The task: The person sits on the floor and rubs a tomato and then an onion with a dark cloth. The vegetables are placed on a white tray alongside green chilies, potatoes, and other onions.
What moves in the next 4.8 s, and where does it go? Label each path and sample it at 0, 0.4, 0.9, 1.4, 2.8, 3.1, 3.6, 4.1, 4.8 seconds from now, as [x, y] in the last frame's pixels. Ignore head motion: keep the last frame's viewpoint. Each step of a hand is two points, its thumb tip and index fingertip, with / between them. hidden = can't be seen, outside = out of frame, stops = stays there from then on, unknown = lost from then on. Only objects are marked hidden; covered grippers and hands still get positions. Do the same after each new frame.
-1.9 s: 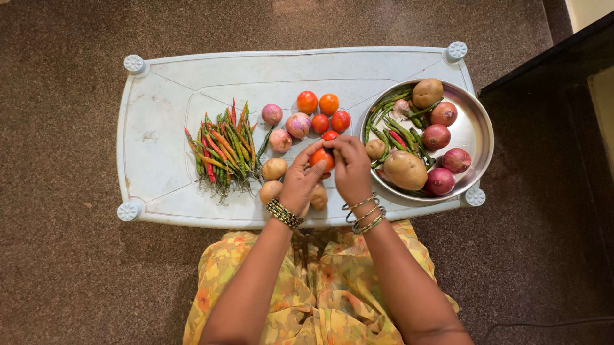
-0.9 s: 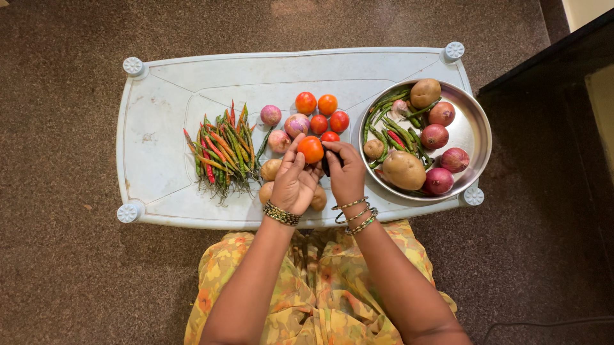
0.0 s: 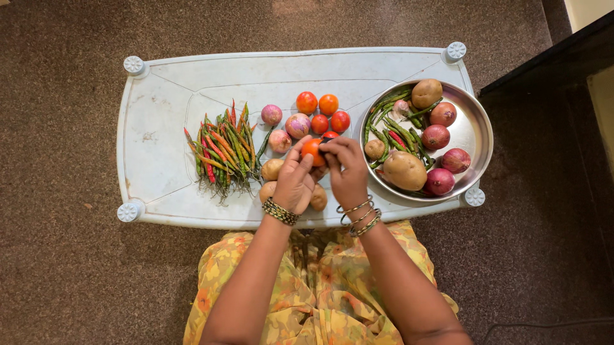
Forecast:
orange-red tomato: [314, 151] [326, 160] [313, 152] [311, 150] [323, 161] [306, 152] [315, 156] [308, 151] [321, 160]
small dark cloth: [325, 147] [338, 154] [324, 148] hidden [335, 154] [320, 152] [321, 151] [324, 162] [333, 154]
left hand: [307, 156]/[308, 138] [320, 163]/[321, 139] [307, 154]/[307, 136] [302, 152]/[311, 141] [319, 162]/[315, 139] [301, 150]/[301, 139] [317, 160]/[317, 143] [301, 153]/[301, 138] [313, 162]/[317, 142]
right hand: [328, 155]/[325, 148] [339, 147]/[332, 140] [328, 156]/[324, 148] [317, 163]/[313, 155] [337, 149]/[332, 142] [319, 162]/[318, 154] [326, 154]/[323, 147] [327, 153]/[324, 147] [335, 150]/[332, 141]

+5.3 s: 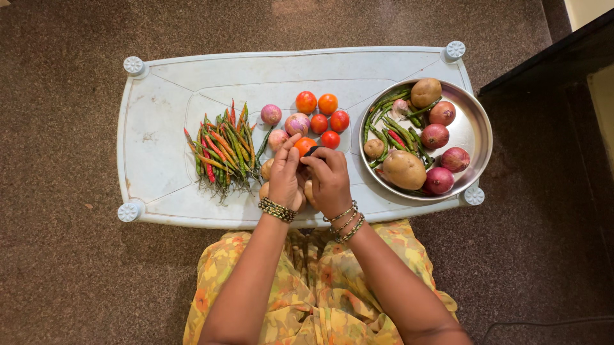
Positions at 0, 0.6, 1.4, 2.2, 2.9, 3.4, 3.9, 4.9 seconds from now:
orange-red tomato: [305, 149] [312, 155] [318, 157] [321, 159] [304, 147] [320, 157] [309, 147] [309, 146]
small dark cloth: [313, 152] [328, 160] [332, 153] [323, 153] [314, 154] [332, 148] [318, 147] [320, 147]
left hand: [292, 149]/[298, 137] [303, 154]/[306, 140] [308, 157]/[314, 142] [316, 160]/[318, 145] [295, 149]/[294, 131] [314, 157]/[309, 145] [303, 151]/[304, 135] [306, 152]/[302, 136]
right hand: [311, 168]/[306, 158] [329, 149]/[324, 143] [334, 148]/[331, 141] [332, 148]/[327, 142] [314, 162]/[315, 155] [335, 147]/[329, 140] [315, 162]/[312, 154] [319, 160]/[318, 152]

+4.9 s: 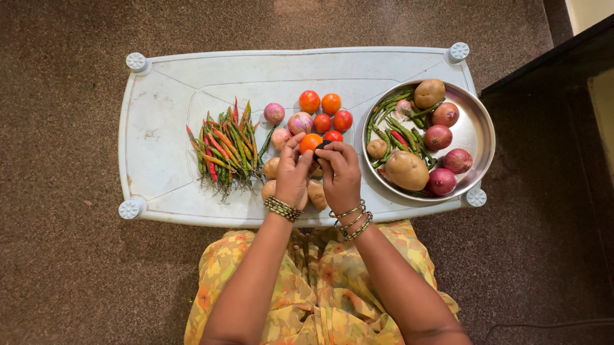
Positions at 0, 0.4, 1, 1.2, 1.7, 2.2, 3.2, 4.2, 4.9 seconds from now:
orange-red tomato: [311, 146] [323, 158] [325, 154] [323, 157] [324, 153] [309, 147] [314, 153] [324, 158] [310, 150]
small dark cloth: [322, 147] [328, 151] [333, 158] [335, 159] [339, 164] [318, 146] [320, 148] [336, 151] [321, 147]
left hand: [308, 152]/[303, 136] [326, 171]/[320, 141] [331, 168]/[315, 138] [328, 171]/[317, 138] [328, 164]/[312, 137] [313, 164]/[306, 132] [316, 156]/[313, 136] [321, 161]/[317, 144] [307, 151]/[305, 142]
right hand: [321, 159]/[320, 152] [333, 151]/[330, 145] [341, 143]/[336, 141] [331, 151]/[330, 146] [342, 144]/[332, 142] [314, 164]/[308, 154] [322, 154]/[322, 142] [339, 143]/[333, 141] [318, 159]/[319, 152]

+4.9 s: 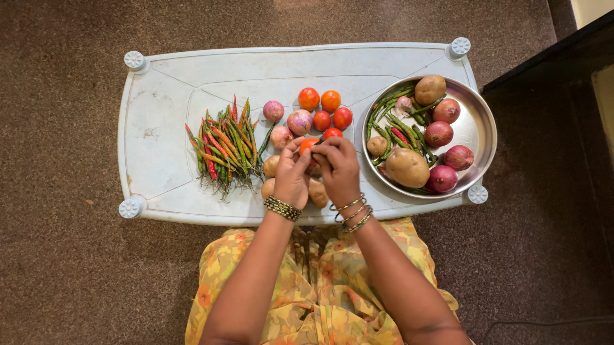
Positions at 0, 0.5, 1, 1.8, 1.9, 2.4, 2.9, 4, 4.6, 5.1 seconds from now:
orange-red tomato: [309, 148] [321, 154] [313, 152] [321, 157] [317, 159] [323, 156] [313, 160] [301, 143] [310, 147] [317, 151]
small dark cloth: [319, 145] [336, 155] hidden hidden hidden hidden hidden hidden hidden [330, 143]
left hand: [306, 148]/[304, 139] [326, 163]/[315, 140] [317, 164]/[308, 132] [327, 168]/[316, 146] [323, 167]/[316, 144] [331, 167]/[310, 140] [323, 163]/[317, 143] [296, 146]/[301, 137] [312, 154]/[318, 142] [309, 150]/[312, 136]
right hand: [317, 156]/[317, 149] [337, 141]/[334, 140] [313, 159]/[311, 153] [331, 145]/[331, 141] [320, 155]/[323, 150] [334, 142]/[333, 142] [316, 159]/[318, 155] [312, 160]/[307, 136] [321, 153]/[315, 138] [335, 144]/[326, 136]

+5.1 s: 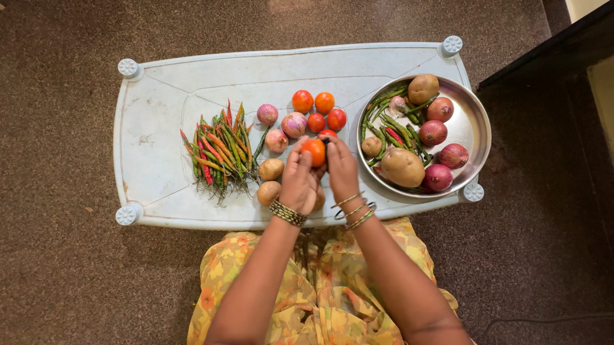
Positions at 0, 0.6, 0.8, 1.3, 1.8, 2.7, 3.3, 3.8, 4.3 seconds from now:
orange-red tomato: [313, 152] [315, 155] [329, 168] [300, 147] [331, 166] [328, 169] [322, 156] [328, 158] [310, 149]
small dark cloth: [326, 145] hidden hidden hidden [333, 149] [342, 168] [348, 156] [348, 145] [312, 159]
left hand: [305, 151]/[308, 138] [314, 153]/[317, 143] [336, 170]/[335, 155] [295, 148]/[304, 142] [332, 168]/[328, 155] [332, 170]/[324, 154] [321, 158]/[315, 138] [329, 164]/[323, 142] [300, 150]/[304, 138]
right hand: [331, 145]/[322, 137] [328, 150]/[318, 139] [334, 142]/[323, 144] [308, 163]/[305, 140] [339, 142]/[327, 139] [344, 153]/[338, 144] [344, 155]/[347, 144] [348, 144]/[348, 134] [313, 171]/[311, 161]

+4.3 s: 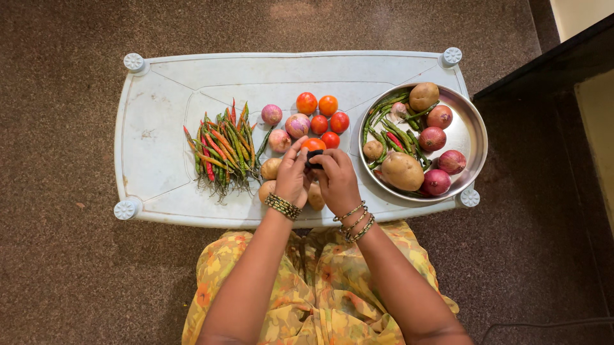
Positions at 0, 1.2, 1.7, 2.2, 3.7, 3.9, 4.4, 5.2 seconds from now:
orange-red tomato: [313, 149] [314, 154] [327, 160] [309, 151] [316, 161] [322, 162] [312, 161] [309, 154]
small dark cloth: [316, 158] [323, 149] [341, 160] [320, 155] [327, 155] [335, 158] [322, 154] [398, 138]
left hand: [303, 150]/[307, 138] [317, 166]/[308, 138] [329, 173]/[324, 146] [311, 163]/[305, 135] [313, 158]/[312, 150] [317, 164]/[314, 146] [306, 156]/[304, 154] [324, 159]/[304, 143]
right hand: [316, 170]/[314, 160] [323, 161]/[321, 152] [342, 147]/[336, 144] [319, 164]/[317, 156] [326, 154]/[325, 148] [338, 147]/[331, 147] [319, 161]/[322, 154] [390, 133]/[395, 127]

